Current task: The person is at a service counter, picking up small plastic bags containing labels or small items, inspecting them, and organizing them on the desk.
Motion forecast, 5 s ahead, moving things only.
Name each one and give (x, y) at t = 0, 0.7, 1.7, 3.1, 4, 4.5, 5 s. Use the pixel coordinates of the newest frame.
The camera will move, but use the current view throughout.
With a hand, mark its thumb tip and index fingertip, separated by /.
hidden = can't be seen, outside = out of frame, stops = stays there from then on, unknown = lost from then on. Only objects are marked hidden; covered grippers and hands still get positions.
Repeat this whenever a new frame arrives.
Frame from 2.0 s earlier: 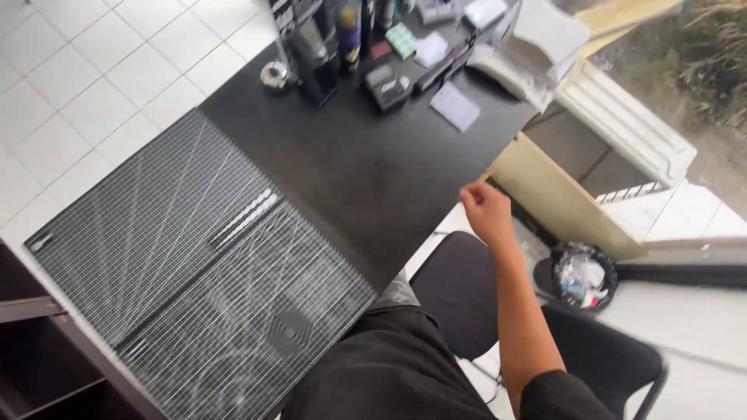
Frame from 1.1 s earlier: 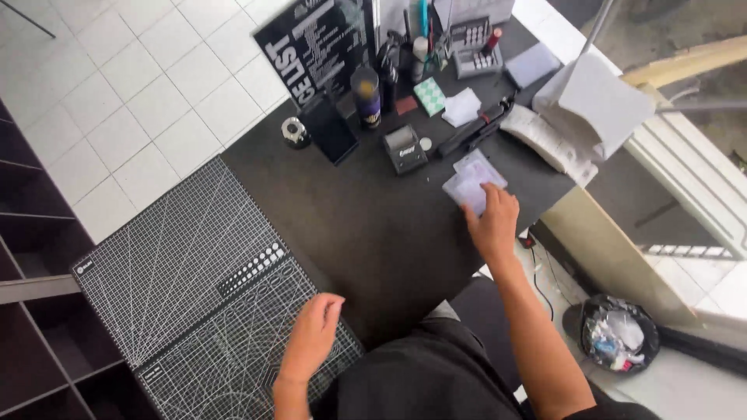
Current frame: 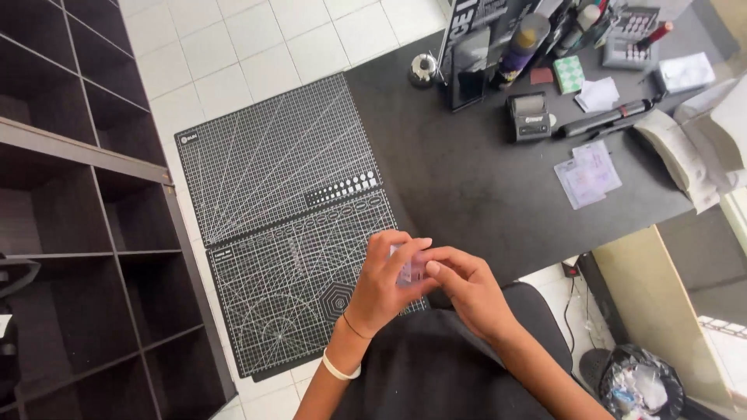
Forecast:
clear plastic badge sleeve: (411, 266) (412, 261) (406, 253) (411, 260) (401, 262) (394, 263) (390, 262)
small white paper label: (409, 268) (412, 263) (412, 258) (407, 258) (396, 263) (389, 263) (388, 264)
left hand: (440, 273)/(428, 241) (437, 266)/(429, 237) (407, 237)/(398, 220) (380, 231)/(386, 231) (367, 231)/(379, 245) (354, 237)/(368, 251) (353, 233)/(363, 250)
right hand: (426, 263)/(415, 256) (429, 254)/(416, 248) (421, 279)/(424, 273) (409, 284)/(405, 253) (390, 289)/(377, 265) (409, 280)/(377, 256) (401, 285)/(382, 255)

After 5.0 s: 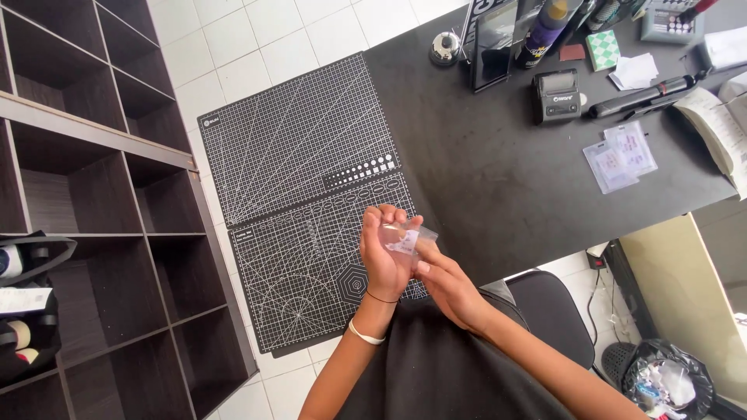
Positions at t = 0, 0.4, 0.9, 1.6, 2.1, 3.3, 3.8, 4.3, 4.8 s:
clear plastic badge sleeve: (406, 240) (405, 244) (391, 241) (410, 229) (418, 244) (424, 199) stops
clear plastic badge sleeve: (609, 167) (609, 167) (609, 167) (609, 167) (609, 167) (585, 160) (572, 179) (496, 219) (462, 241)
clear plastic badge sleeve: hidden hidden hidden hidden hidden (548, 175) (547, 184) (451, 205) (451, 205)
small white paper label: (404, 241) (408, 248) (398, 244) (410, 243) (419, 258) (485, 220) stops
small white paper label: hidden hidden hidden hidden hidden (587, 161) (574, 180) (498, 221) (463, 242)
left hand: (369, 210)/(379, 228) (364, 207)/(379, 226) (351, 209)/(368, 225) (407, 215)/(390, 205) (406, 218)/(392, 207) (520, 191)/(518, 180) (545, 209)/(522, 180) (515, 242)/(508, 190) (474, 257)/(475, 215)
right hand: (416, 263)/(398, 233) (407, 266)/(396, 249) (409, 273)/(397, 257) (423, 265)/(415, 238) (416, 274)/(412, 247) (596, 171)/(595, 177) (596, 194)/(599, 173) (523, 257)/(518, 228) (479, 250)/(468, 230)

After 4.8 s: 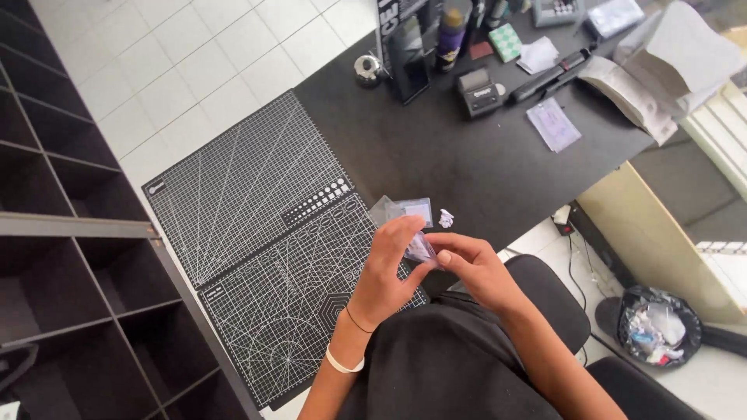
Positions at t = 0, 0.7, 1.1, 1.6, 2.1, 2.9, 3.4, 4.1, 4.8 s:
clear plastic badge sleeve: (419, 247) (420, 232) (460, 238) (462, 240) (446, 239) (442, 243) (431, 242) stops

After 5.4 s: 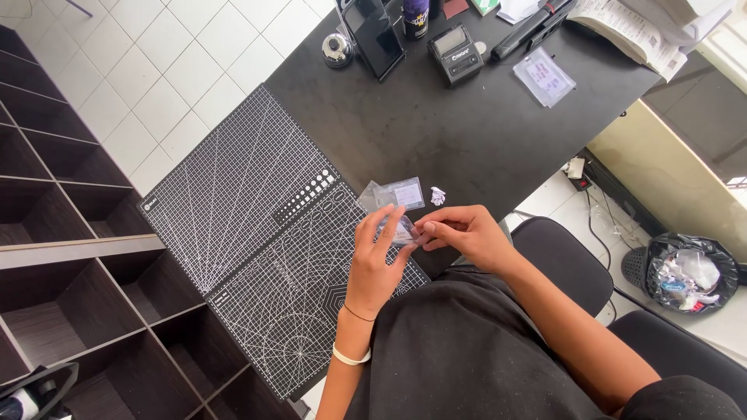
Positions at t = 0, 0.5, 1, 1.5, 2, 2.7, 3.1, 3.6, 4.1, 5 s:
clear plastic badge sleeve: (403, 231) (397, 229) (396, 230) (401, 232) (388, 232) (378, 235) (375, 232) (377, 239) (374, 236) (344, 238)
small white paper label: (403, 231) (399, 231) (399, 231) (404, 233) (396, 234) (390, 238) (388, 232) (376, 243) (384, 242) (418, 241)
left hand: (411, 243)/(403, 207) (410, 243)/(399, 204) (407, 243)/(400, 206) (414, 247)/(410, 212) (395, 219)/(378, 207) (390, 225)/(369, 208) (387, 222)/(360, 210) (360, 221)/(358, 199) (379, 219)/(361, 207) (323, 220)/(326, 205)
right hand: (424, 228)/(415, 223) (422, 239)/(412, 235) (420, 239)/(413, 232) (422, 234)/(420, 228) (414, 238)/(409, 236) (404, 241)/(401, 240) (406, 235)/(399, 235) (415, 252)/(377, 237) (401, 270)/(370, 231) (403, 251)/(406, 245)

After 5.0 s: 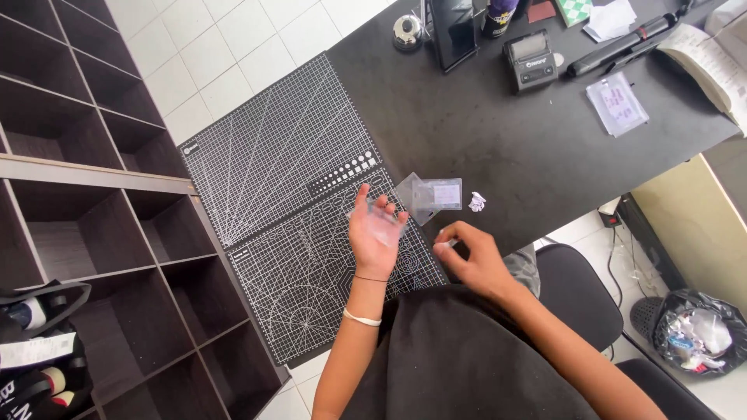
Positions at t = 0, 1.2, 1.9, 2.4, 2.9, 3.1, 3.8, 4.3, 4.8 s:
clear plastic badge sleeve: (381, 224) (407, 208) stops
clear plastic badge sleeve: (438, 194) (438, 163) (455, 163) (430, 216) (349, 234) (342, 240) (347, 239) (355, 243) (344, 249)
small white paper label: (449, 243) (491, 224) stops
small white paper label: (447, 194) (445, 157) (463, 176) (430, 220) (347, 233) (339, 240) (333, 234) (329, 238) (326, 243)
left hand: (362, 201)/(366, 187) (390, 205)/(372, 188) (386, 210)/(384, 199) (415, 215)/(431, 213) (345, 216)/(348, 187) (328, 208)/(349, 187) (337, 210)/(354, 201) (344, 214)/(359, 207) (329, 221)/(341, 214)
right hand: (433, 250)/(438, 245) (441, 192)/(437, 149) (440, 170)/(455, 135) (447, 230)/(445, 242) (380, 279)/(362, 264) (369, 273)/(356, 262) (379, 258)/(370, 253) (372, 263)/(364, 257) (377, 255)/(368, 256)

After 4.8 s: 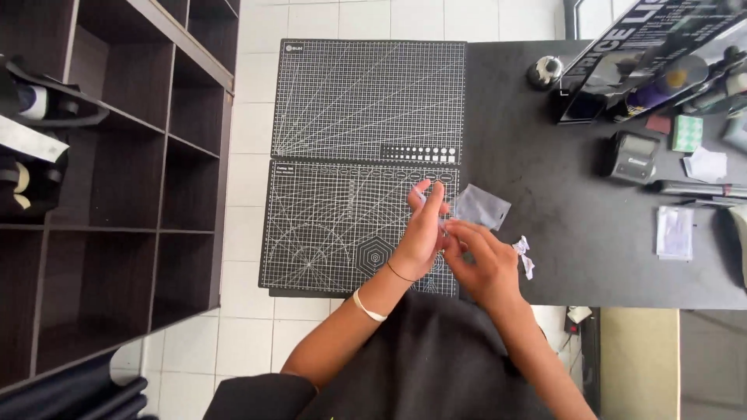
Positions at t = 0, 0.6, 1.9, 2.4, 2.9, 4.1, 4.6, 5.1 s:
clear plastic badge sleeve: (433, 215) (430, 219) (426, 220) (424, 225) (384, 202) hidden hidden hidden
clear plastic badge sleeve: (675, 232) (675, 232) (675, 232) (675, 232) (675, 232) (547, 245) (491, 220) (480, 243)
small white paper label: (423, 199) (418, 206) (413, 209) (417, 232) (510, 251) hidden hidden hidden
left hand: (436, 184)/(428, 186) (449, 201)/(426, 192) (411, 184)/(416, 172) (386, 179)/(411, 200) (373, 177)/(383, 170) (504, 209)/(529, 247) (496, 199)/(488, 161) (498, 242)/(482, 205)
right hand: (454, 237)/(448, 233) (450, 240)/(449, 237) (422, 258)/(422, 207) (411, 248)/(410, 216) (515, 255)/(521, 252) (563, 264)/(570, 228) (525, 263)/(528, 246) (507, 262)/(521, 246)

